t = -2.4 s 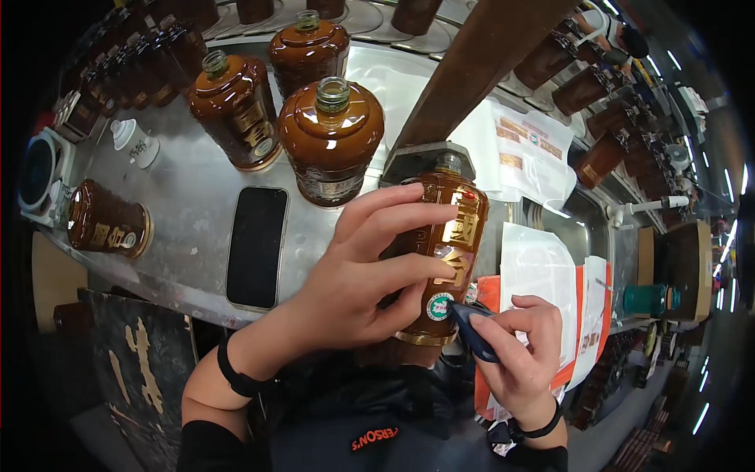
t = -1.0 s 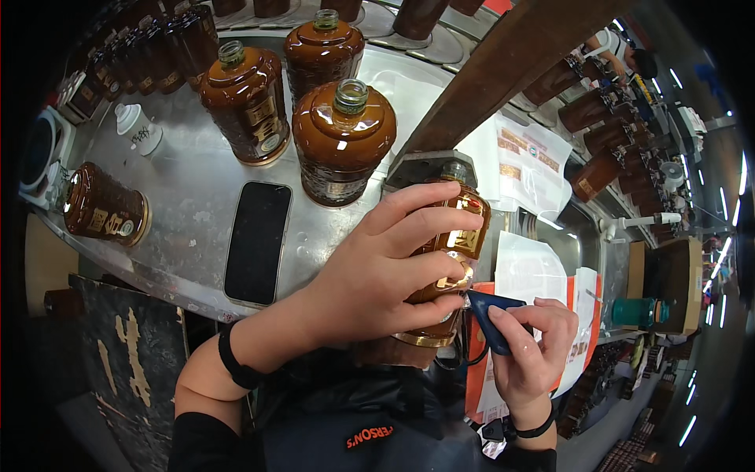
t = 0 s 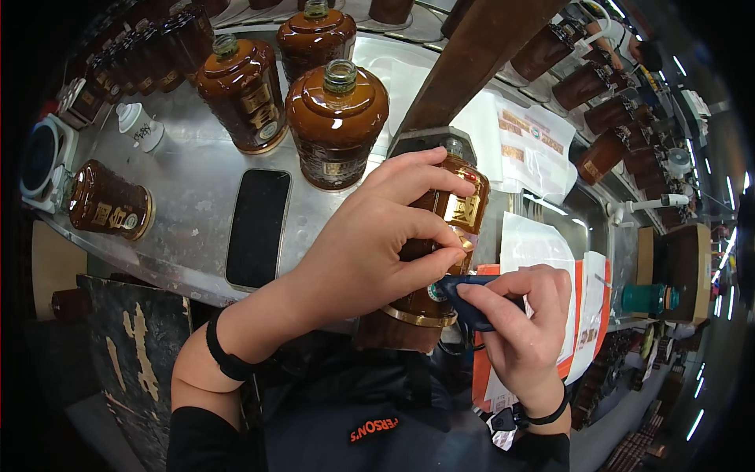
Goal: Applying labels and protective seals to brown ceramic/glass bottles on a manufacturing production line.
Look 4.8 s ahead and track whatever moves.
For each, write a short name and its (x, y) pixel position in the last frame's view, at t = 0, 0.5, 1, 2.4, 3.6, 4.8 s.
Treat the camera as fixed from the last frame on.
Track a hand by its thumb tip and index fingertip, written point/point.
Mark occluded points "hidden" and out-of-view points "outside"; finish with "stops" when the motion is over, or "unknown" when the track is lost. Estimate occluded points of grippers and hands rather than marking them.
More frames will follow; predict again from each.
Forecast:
blue plastic scraper: (470, 299) (508, 317) (540, 302) (509, 264) (468, 303) (473, 297)
left hand: (445, 258)/(452, 248) (440, 243)/(458, 251) (442, 290)/(457, 270) (445, 260)/(395, 174) (443, 241)/(396, 167) (436, 238)/(394, 176)
right hand: (483, 316)/(470, 285) (493, 325)/(496, 302) (520, 309)/(539, 287) (513, 254)/(513, 228) (454, 249)/(481, 230) (455, 248)/(484, 221)

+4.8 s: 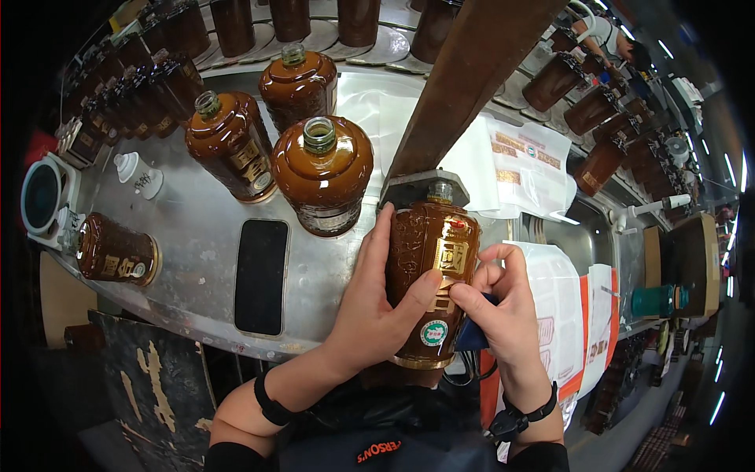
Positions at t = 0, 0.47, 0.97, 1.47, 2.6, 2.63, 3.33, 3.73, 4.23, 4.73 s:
blue plastic scraper: (472, 333) (476, 329) (497, 308) (472, 343) (465, 345) (465, 345) (481, 343) (475, 347) (474, 344) (507, 286)
left hand: (431, 280)/(388, 218) (437, 278)/(387, 214) (422, 276)/(390, 220) (427, 284)/(389, 221) (429, 294)/(389, 223) (429, 294)/(389, 223) (438, 299)/(390, 221) (436, 299)/(390, 219) (437, 294)/(390, 218) (443, 303)/(391, 218)
right hand: (451, 288)/(480, 257) (456, 283)/(477, 255) (513, 255)/(488, 251) (450, 302)/(478, 249) (436, 306)/(485, 230) (437, 306)/(484, 231) (458, 298)/(487, 232) (452, 299)/(484, 230) (453, 296)/(483, 231) (517, 256)/(511, 222)

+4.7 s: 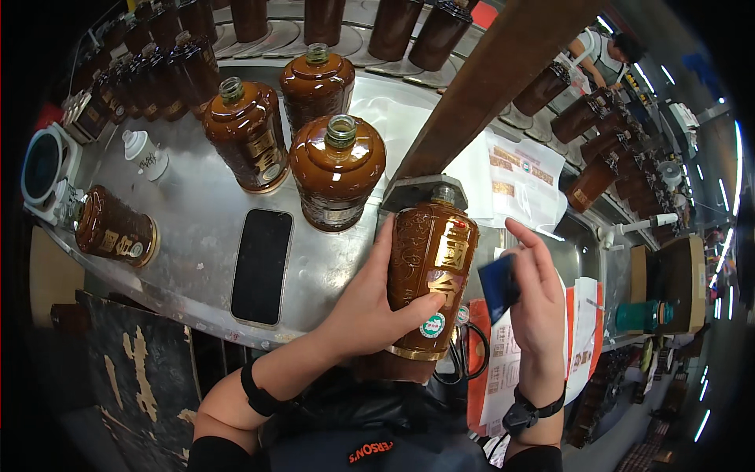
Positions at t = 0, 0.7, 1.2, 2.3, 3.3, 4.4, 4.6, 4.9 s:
blue plastic scraper: (499, 287) (468, 315) (453, 303) (450, 334) (469, 329) (464, 333) stops
left hand: (439, 300)/(393, 218) (440, 308)/(393, 222) (438, 307)/(392, 216) (441, 353)/(394, 223) (433, 281)/(393, 211) (429, 287)/(389, 211) unknown
right hand: (510, 259)/(505, 228) (475, 324)/(468, 300) (471, 320)/(461, 288) (471, 344)/(457, 320) (445, 295)/(470, 271) (445, 293)/(472, 260) stops

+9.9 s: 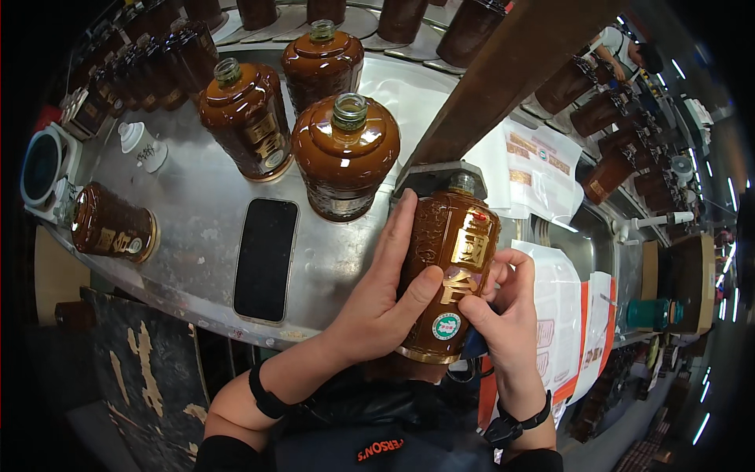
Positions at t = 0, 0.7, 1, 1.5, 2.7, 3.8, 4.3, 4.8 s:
brown bottle with gold characters: (448, 271) (455, 273) (454, 273) (449, 273) hidden (430, 267) (445, 265) (442, 261)
blue plastic scraper: (475, 343) (478, 343) (478, 343) (483, 341) (502, 276) (492, 315) (474, 317) (532, 334)
right hand: (458, 301)/(493, 255) (459, 302)/(495, 252) (458, 301)/(495, 253) (463, 300)/(494, 253) (491, 284)/(505, 250) (491, 321)/(497, 300) (493, 329)/(486, 312) (518, 338)/(534, 326)

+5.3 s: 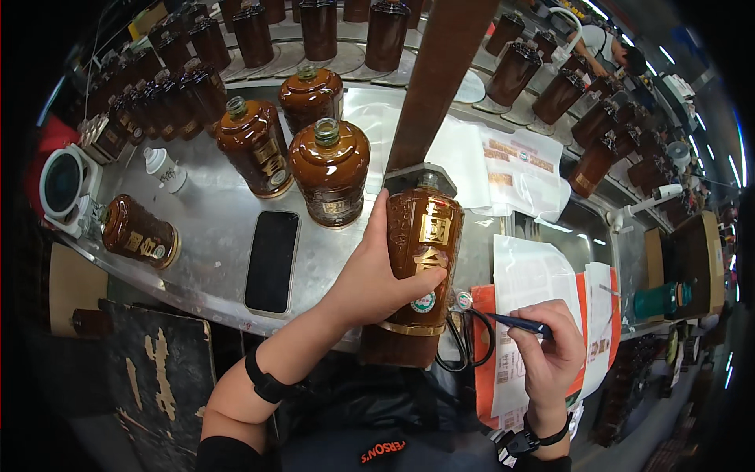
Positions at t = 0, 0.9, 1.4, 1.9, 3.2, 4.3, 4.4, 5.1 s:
brown bottle with gold characters: (421, 257) (428, 249) (180, 216) (192, 189) stops
blue plastic scraper: (518, 323) (472, 245) (579, 291) (621, 287) hidden (622, 287) (616, 286) (584, 284)
brown bottle with gold characters: (140, 231) (140, 231) (140, 231) (140, 231) (143, 235) (313, 310) (327, 304) (411, 272)
gold-striped decal sheet: hidden hidden hidden hidden hidden (561, 251) (557, 248) (545, 237)
left hand: (438, 272)/(381, 194) (429, 210)/(426, 202) (187, 209)/(144, 193) (186, 192)/(163, 181) (140, 256)/(121, 252) (324, 383)/(310, 284) (344, 368)/(331, 280) (424, 301)/(399, 266)
right hand: (507, 332)/(521, 315) (462, 245)/(465, 229) (580, 285)/(591, 252) (625, 257)/(614, 271) (550, 234)/(550, 234) (612, 248)/(610, 243) (608, 251)/(606, 246) (584, 255)/(586, 248)

